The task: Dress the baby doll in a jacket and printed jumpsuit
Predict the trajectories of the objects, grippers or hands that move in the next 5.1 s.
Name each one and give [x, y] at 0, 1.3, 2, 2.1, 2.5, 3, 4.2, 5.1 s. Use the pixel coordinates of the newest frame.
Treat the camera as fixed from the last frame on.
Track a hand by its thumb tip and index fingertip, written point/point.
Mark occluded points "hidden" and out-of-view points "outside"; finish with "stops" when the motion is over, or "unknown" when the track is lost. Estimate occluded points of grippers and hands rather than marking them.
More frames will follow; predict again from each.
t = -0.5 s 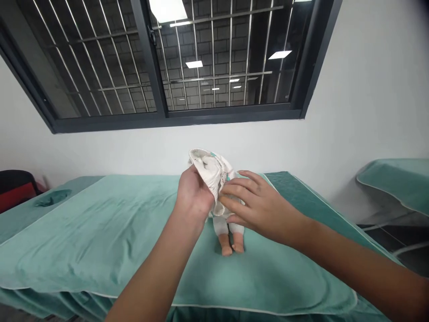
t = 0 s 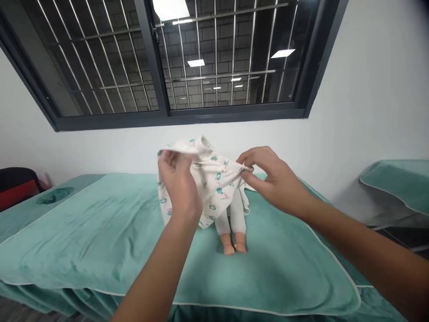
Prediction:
printed baby pants: [204, 182] [236, 218] [225, 214] [224, 213] [227, 211] [237, 248] [237, 246] [240, 227]
left hand: [191, 156]/[182, 147] [233, 191]/[235, 191] [227, 189]/[230, 187] [225, 185]/[228, 184] [231, 193]/[235, 194] [240, 231]/[242, 227] [244, 227]/[246, 224] [245, 211]/[243, 205]
right hand: [244, 173]/[242, 177] [244, 168]/[235, 178] [236, 178]/[228, 182] [230, 189]/[223, 191] [237, 175]/[231, 177] [245, 226]/[237, 232] [251, 223]/[248, 223] [258, 207]/[255, 207]

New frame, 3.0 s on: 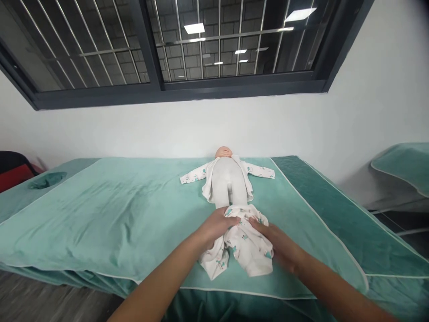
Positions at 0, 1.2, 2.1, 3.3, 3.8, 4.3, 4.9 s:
printed baby pants: [239, 238] [239, 235] [243, 214] [233, 201] [232, 198] [233, 202] [236, 201]
left hand: [244, 220]/[245, 216] [248, 217]/[250, 213] [250, 199]/[248, 193] [230, 181]/[228, 181] [231, 182]/[229, 183] [226, 178]/[226, 180] [234, 181]/[232, 185]
right hand: [250, 216]/[240, 221] [255, 212]/[251, 210] [263, 194]/[259, 194] [238, 182]/[237, 178] [228, 177]/[229, 180] [229, 187]/[224, 184] [234, 172]/[235, 174]

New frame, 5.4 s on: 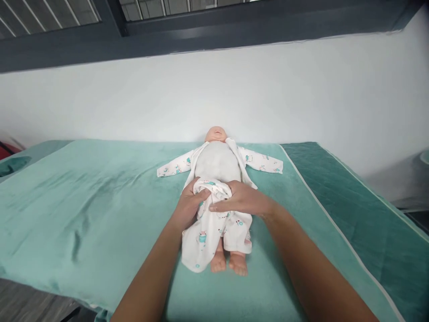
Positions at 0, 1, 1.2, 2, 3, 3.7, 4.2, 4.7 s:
printed baby pants: [216, 224] [230, 240] [233, 243] [235, 254] [235, 250] [233, 252] [235, 254] [221, 244]
left hand: [212, 188]/[211, 187] [219, 234]/[223, 228] [222, 254]/[225, 245] [207, 281]/[207, 283] [200, 259]/[204, 268] [205, 271]/[200, 247] [210, 262]/[198, 249] [191, 221]/[189, 216]
right hand: [211, 209]/[207, 200] [218, 217]/[216, 215] [223, 218]/[218, 221] [226, 229]/[223, 233] [222, 229]/[226, 230] [220, 241]/[216, 228] [221, 243]/[213, 229] unknown

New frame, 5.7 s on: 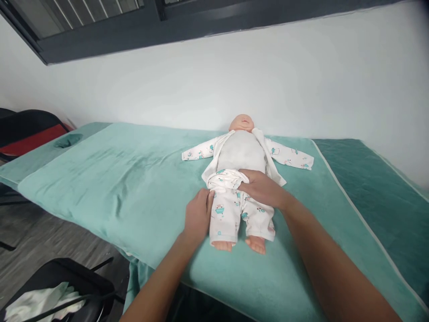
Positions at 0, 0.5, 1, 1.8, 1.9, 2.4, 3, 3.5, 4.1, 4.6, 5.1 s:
white baby jacket: [243, 154] [243, 154] [243, 154] [233, 155] [232, 155] [235, 157] stops
left hand: [213, 194]/[211, 205] [211, 187]/[210, 197] [206, 158]/[206, 161] [197, 144]/[196, 149] [194, 146]/[194, 152] [191, 153]/[189, 154] [190, 154]/[190, 150] [211, 139]/[211, 139] [199, 139]/[200, 141] [199, 138]/[196, 143] [196, 149]/[192, 151]
right hand: [235, 184]/[235, 187] [235, 184]/[234, 185] [252, 165]/[251, 170] [263, 158]/[265, 160] [264, 158]/[267, 162] [276, 156]/[279, 155] [296, 170]/[298, 162] [275, 141]/[274, 140] [269, 137]/[275, 141] [280, 139]/[285, 141] [286, 159]/[293, 157]

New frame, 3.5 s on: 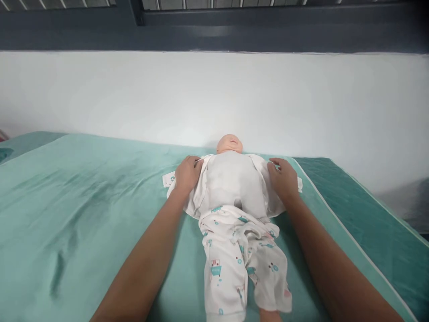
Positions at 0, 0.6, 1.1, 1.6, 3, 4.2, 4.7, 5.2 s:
printed baby pants: [243, 255] [243, 255] [243, 255] [243, 255] [244, 265] [241, 238] stops
left hand: [201, 162]/[201, 161] [186, 161]/[187, 162] [186, 160]/[182, 165] [183, 173]/[177, 175] [227, 235]/[226, 230] [214, 177]/[207, 183] [218, 186]/[214, 189] [215, 193]/[211, 192]
right hand: [269, 165]/[267, 162] [262, 159]/[267, 163] [273, 162]/[277, 163] [281, 183]/[286, 179] [265, 243]/[270, 238] [271, 181]/[274, 190] [271, 182]/[276, 184] [262, 193]/[264, 186]

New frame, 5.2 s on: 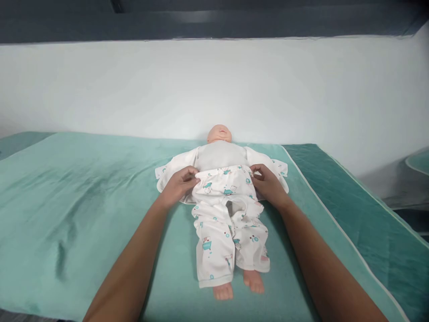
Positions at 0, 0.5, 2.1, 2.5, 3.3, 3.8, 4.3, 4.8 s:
left hand: [201, 180]/[199, 180] [197, 163]/[196, 162] [207, 163]/[219, 168] [208, 164]/[220, 169] [206, 165]/[217, 169] [210, 169]/[214, 171] [211, 172]/[213, 170] [208, 178]/[214, 171]
right hand: [246, 178]/[249, 172] [248, 177]/[244, 171] [242, 176]/[241, 180] [237, 178]/[232, 173] [236, 186]/[233, 166] stops

